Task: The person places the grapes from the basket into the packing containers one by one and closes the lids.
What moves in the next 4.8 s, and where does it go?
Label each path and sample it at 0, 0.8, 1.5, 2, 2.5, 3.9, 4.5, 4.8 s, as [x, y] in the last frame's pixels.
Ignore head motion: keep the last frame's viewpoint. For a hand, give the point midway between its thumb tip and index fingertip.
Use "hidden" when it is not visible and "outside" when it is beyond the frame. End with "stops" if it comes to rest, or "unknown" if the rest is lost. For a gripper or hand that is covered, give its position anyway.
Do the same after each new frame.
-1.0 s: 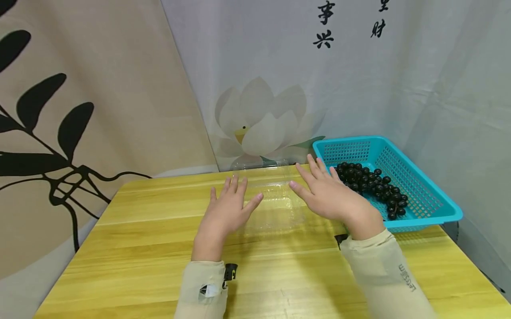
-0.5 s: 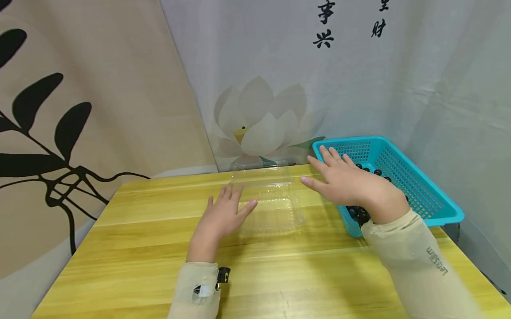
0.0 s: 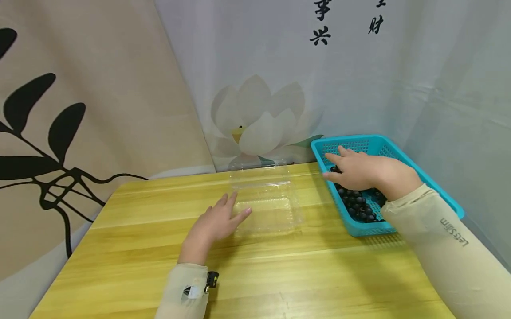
glossy black grape bunch: [380, 195] [380, 195] [380, 195] [380, 195] [364, 175] stops
left hand: [239, 199] [232, 205] [232, 210] [236, 211] [241, 212] stops
right hand: [321, 165] [353, 163] [359, 169] stops

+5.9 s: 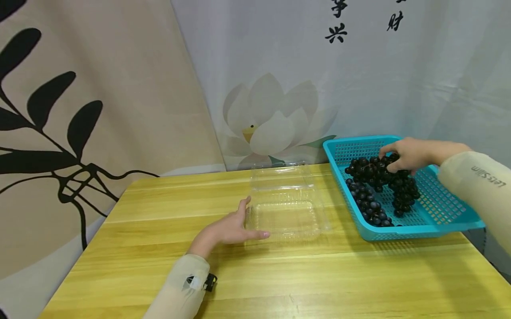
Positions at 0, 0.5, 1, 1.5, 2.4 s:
glossy black grape bunch: [386, 175] [384, 168] [379, 159] [371, 153] [343, 148]
right hand: [377, 163] [376, 155] [372, 144] [364, 136] [334, 130]

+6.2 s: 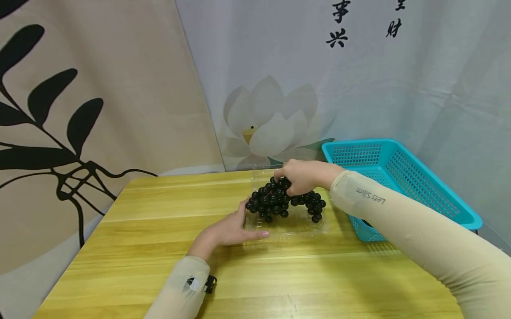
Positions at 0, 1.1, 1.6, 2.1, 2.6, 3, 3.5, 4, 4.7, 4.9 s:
right hand: [276, 187] [275, 194] [277, 200] [276, 196] [275, 200] [285, 203] [288, 189] [303, 179] [348, 179] [351, 189]

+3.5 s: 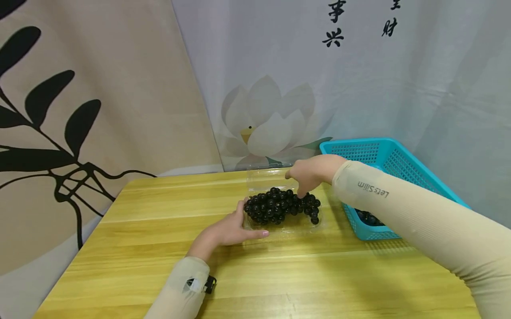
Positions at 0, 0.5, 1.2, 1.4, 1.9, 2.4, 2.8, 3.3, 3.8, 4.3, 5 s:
dark blue-purple grape bunch: [367, 216] [367, 216] [367, 216] [367, 216] [367, 216] [365, 207] [374, 199] [377, 201] stops
right hand: [286, 188] [300, 178] [345, 178] [349, 188] [350, 198] [349, 192] [360, 191] [361, 198] [345, 191] [342, 196] [352, 194]

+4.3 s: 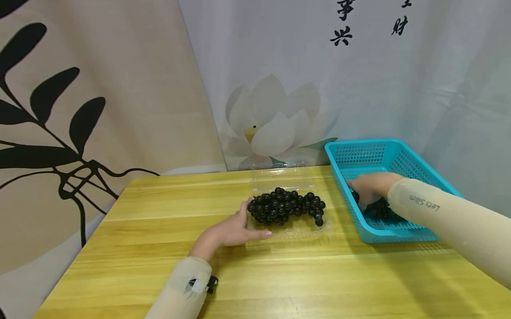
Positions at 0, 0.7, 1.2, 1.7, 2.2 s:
dark blue-purple grape bunch: [382, 208] [386, 206] [387, 203] [386, 195] [388, 185]
right hand: [348, 198] [358, 196] [368, 187] [373, 177] [375, 165]

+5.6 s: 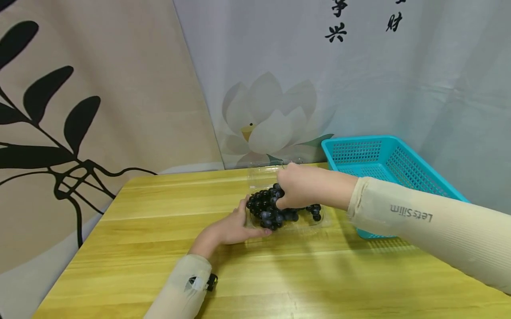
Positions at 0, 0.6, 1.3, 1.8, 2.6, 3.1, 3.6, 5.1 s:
dark blue-purple grape bunch: [276, 214] [285, 217] [281, 217] [280, 217] [284, 223] [279, 228] [261, 220] [283, 217]
left hand: [255, 210] [254, 210] [254, 209] [254, 210] [255, 210] [255, 210] [255, 208] [256, 225]
right hand: [277, 200] [292, 203] [289, 217] [289, 222] [271, 219] [266, 225] [267, 228] [307, 213]

